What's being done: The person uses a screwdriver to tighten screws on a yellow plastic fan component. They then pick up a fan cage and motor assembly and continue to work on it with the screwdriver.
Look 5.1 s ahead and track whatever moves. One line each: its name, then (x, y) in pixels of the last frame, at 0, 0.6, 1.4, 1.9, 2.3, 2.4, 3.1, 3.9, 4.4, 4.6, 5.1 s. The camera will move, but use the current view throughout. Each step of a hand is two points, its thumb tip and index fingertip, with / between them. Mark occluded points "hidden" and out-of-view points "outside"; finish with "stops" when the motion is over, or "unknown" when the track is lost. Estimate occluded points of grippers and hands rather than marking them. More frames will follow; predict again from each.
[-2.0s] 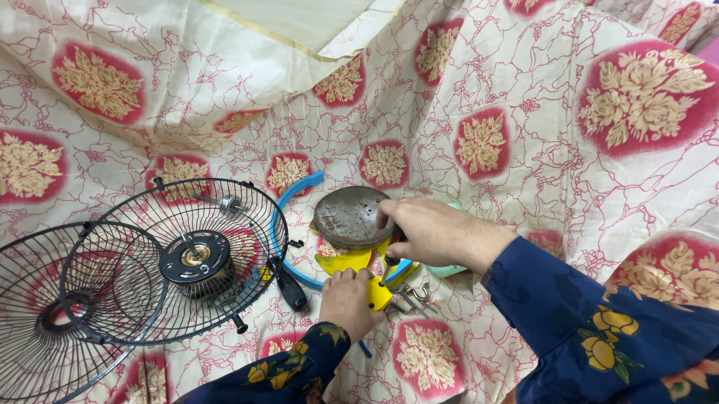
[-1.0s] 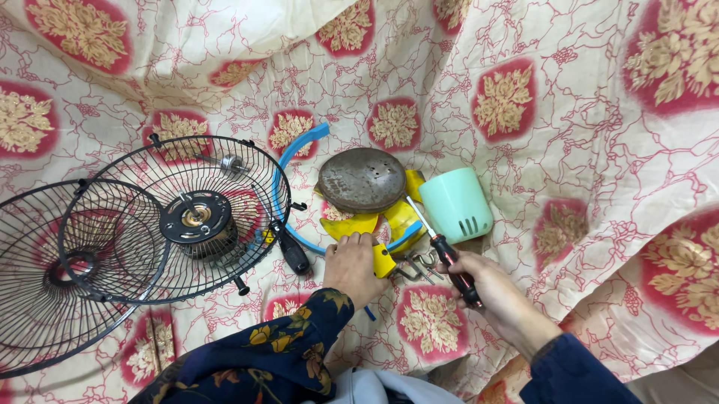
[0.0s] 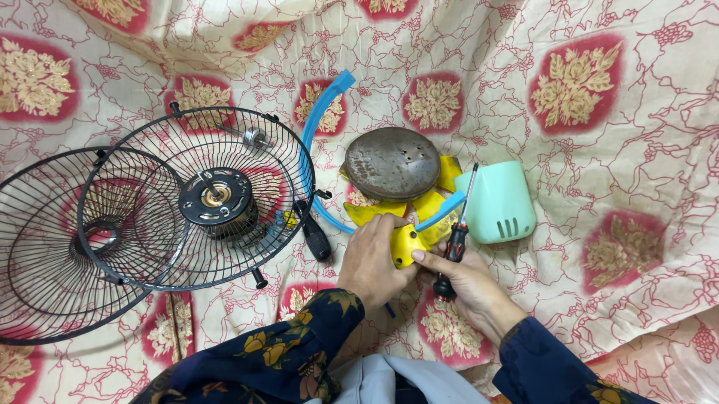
red and black handled screwdriver: (457, 236) (441, 253) (439, 211) (444, 238) (455, 280) (459, 286) (456, 254) (507, 191) (525, 182) (550, 180) (557, 170)
yellow plastic bracket with blue curved arm: (406, 246) (405, 227) (406, 175) (413, 210) (415, 252) (413, 253) (378, 192) (334, 120) stops
mint green motor cover: (497, 202) (497, 202) (497, 202) (497, 202) (497, 202) (497, 202) (497, 202) (497, 202) (471, 191) (463, 194) (430, 167)
left hand: (416, 260)/(402, 221) (421, 245)/(404, 205) (413, 209)/(390, 142) (416, 239)/(395, 168) (395, 270)/(417, 210) (391, 271)/(415, 216) (372, 217)/(375, 174) (428, 172)/(413, 135) (459, 190)/(446, 154) (464, 155)/(438, 159) (431, 135)/(438, 169)
right hand: (419, 256)/(425, 254) (435, 228)/(419, 229) (438, 163)/(416, 172) (446, 202)/(425, 204) (440, 257)/(427, 265) (440, 265)/(432, 271) (429, 259)/(438, 279) (487, 205)/(486, 209) (490, 208)/(523, 197) (511, 199)/(532, 192) (521, 181)/(536, 186)

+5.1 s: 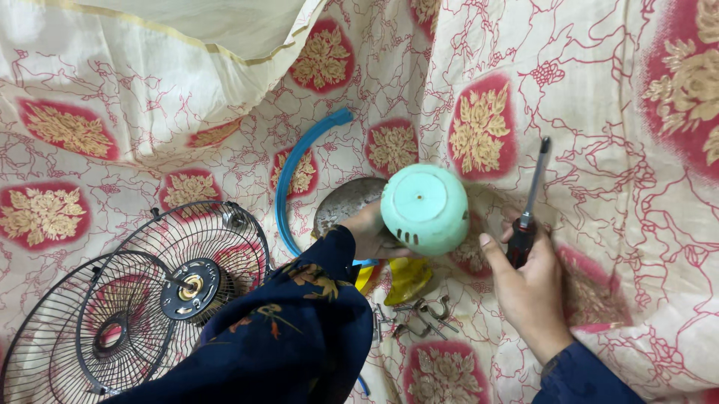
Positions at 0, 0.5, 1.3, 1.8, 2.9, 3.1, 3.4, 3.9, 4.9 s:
red and black handled screwdriver: (525, 222) (505, 211) (486, 223) (483, 250) (460, 263) (455, 264) (448, 274) (400, 278) (311, 321)
mint green motor cover: (425, 209) (423, 211) (398, 199) (349, 162) (348, 192) stops
left hand: (401, 194)/(419, 222) (401, 199)/(428, 235) (360, 185)/(367, 185) (308, 172)/(340, 163) (321, 194)/(304, 194) (347, 234)/(343, 241) (375, 239)/(362, 228) (341, 294)/(341, 279) (219, 346)/(254, 328)
right hand: (486, 239)/(507, 241) (457, 234)/(483, 234) (448, 234)/(461, 245) (448, 264)/(453, 267) (430, 285)/(445, 288) (426, 288)/(436, 293) (421, 300)/(432, 301) (387, 308)/(388, 284) (300, 344)/(314, 338)

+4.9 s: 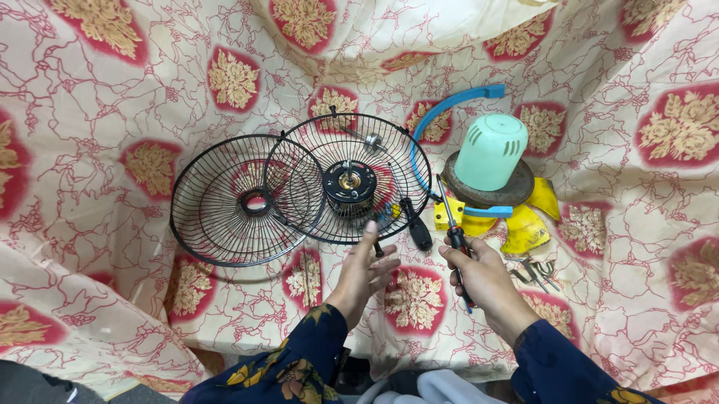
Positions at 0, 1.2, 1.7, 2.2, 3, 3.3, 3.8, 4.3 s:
red and black handled screwdriver: (455, 236) (520, 225) (622, 251) (582, 274) (563, 233) (564, 221) (540, 203) (544, 203)
black fan cage with motor: (348, 182) (409, 174) (496, 220) (473, 241) (471, 245) (474, 250) (480, 252) (483, 253)
left hand: (369, 231)/(372, 237) (377, 251)/(367, 241) (435, 277)/(427, 274) (423, 283)/(418, 280) (408, 212)/(396, 182) (472, 250)/(464, 211) (488, 251)/(480, 228) (486, 247)/(479, 230)
right hand: (443, 250)/(448, 253) (495, 227)/(500, 238) (584, 247)/(582, 245) (551, 276)/(543, 281) (586, 244)/(593, 212) (583, 199)/(611, 189) (550, 185)/(573, 167) (547, 183)/(568, 166)

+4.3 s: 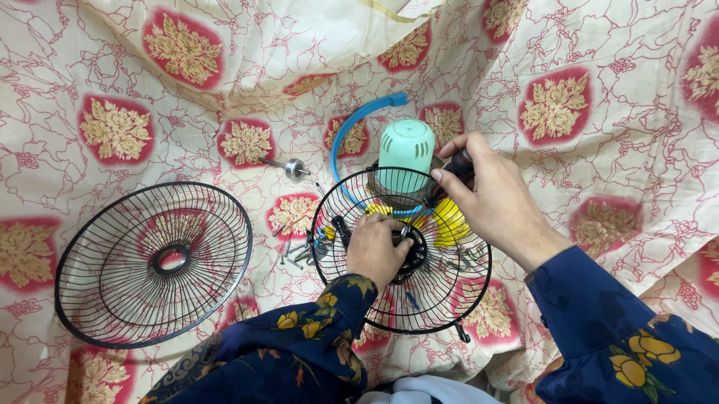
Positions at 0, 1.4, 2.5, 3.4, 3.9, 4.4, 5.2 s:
red and black handled screwdriver: (439, 191) (424, 180) (419, 183) (431, 165) (408, 156) (417, 151) (411, 148)
left hand: (409, 242)/(400, 228) (414, 246)/(408, 231) (407, 243)/(402, 231) (403, 236)/(400, 217) (405, 230)/(398, 217) (403, 224)/(393, 218) (399, 229)/(394, 216)
right hand: (437, 173)/(451, 155) (413, 178)/(405, 140) (401, 167)/(427, 155) (432, 186)/(396, 161) (387, 170)/(403, 145) (402, 170)/(404, 145) (403, 161)/(400, 138)

